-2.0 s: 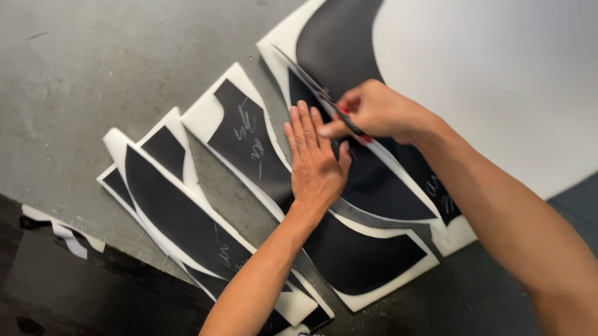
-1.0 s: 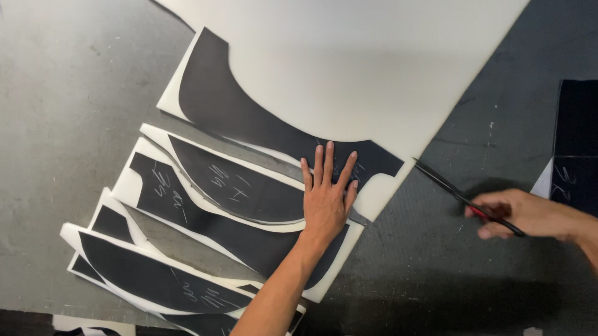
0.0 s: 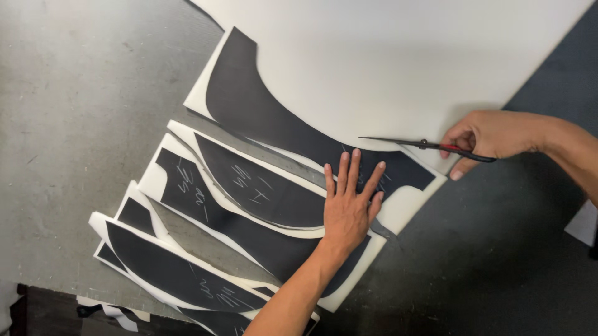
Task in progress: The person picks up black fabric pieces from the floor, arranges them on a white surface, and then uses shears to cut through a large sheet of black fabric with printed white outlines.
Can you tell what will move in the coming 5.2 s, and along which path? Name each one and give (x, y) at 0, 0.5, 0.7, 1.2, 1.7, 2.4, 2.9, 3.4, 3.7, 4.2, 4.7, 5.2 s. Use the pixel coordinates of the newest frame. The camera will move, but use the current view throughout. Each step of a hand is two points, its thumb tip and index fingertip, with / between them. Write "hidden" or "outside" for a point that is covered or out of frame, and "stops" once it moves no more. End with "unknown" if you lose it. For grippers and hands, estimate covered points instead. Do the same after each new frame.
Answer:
red and black handled shears: (432, 146) (360, 145) (343, 142) (310, 135) (240, 117) (202, 99) (227, 62) (213, 49) (138, 78) (75, 98) (72, 119) (524, 262)
left hand: (383, 195)/(383, 164) (379, 194)/(378, 163) (382, 194)/(378, 170) (252, 87)/(241, 59) (254, 91)/(239, 60) (253, 89)/(236, 59) (251, 89)/(235, 60) (252, 90)/(235, 60) (257, 92)/(235, 59) (245, 91)/(225, 64) (264, 98)/(252, 68) (217, 88)/(200, 82)
right hand: (451, 182)/(454, 163) (377, 183)/(391, 167) (359, 177)/(372, 162) (339, 173)/(354, 158) (283, 152)/(303, 147) (239, 109)/(256, 123) (286, 91)/(304, 86) (268, 81)/(287, 73) (238, 82)/(258, 98) (175, 70)/(169, 88) (216, 104)/(223, 128) (512, 253)/(535, 250)

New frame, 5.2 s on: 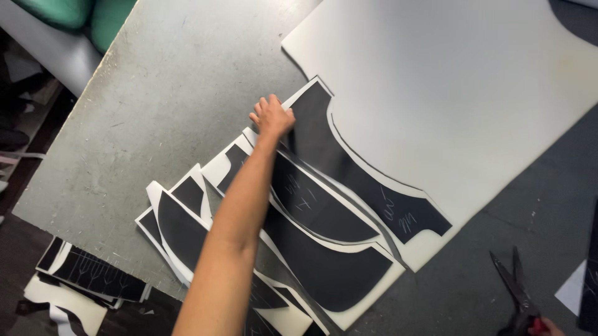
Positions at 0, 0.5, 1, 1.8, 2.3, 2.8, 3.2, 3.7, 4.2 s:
red and black handled shears: (525, 303) (521, 315) (521, 315) (521, 315) (521, 315) hidden hidden hidden hidden
long curved black fabric panel on foam: (346, 170) (363, 180) (305, 225) (293, 249) (295, 246) (305, 267) (196, 302) outside hidden
half-moon black fabric panel on foam: (316, 203) (316, 203) (316, 203) (316, 158) (288, 232) hidden hidden hidden hidden
bunch of black fabric and foam panels: (201, 250) (201, 250) (201, 250) (234, 270) (217, 288) (289, 264) (190, 300) outside outside
left hand: (289, 113)/(276, 105) (342, 116)/(340, 89) (207, 153)/(199, 128) (214, 267)/(187, 263) (182, 316)/(165, 281) (288, 285)/(269, 280) outside/(171, 303) outside outside/(54, 332)
right hand: (511, 306)/(529, 311) (422, 235)/(447, 239) (426, 289)/(434, 293) (341, 202)/(346, 180) (315, 245)/(313, 231) (297, 288)/(298, 264) (194, 312)/(199, 290) outside outside

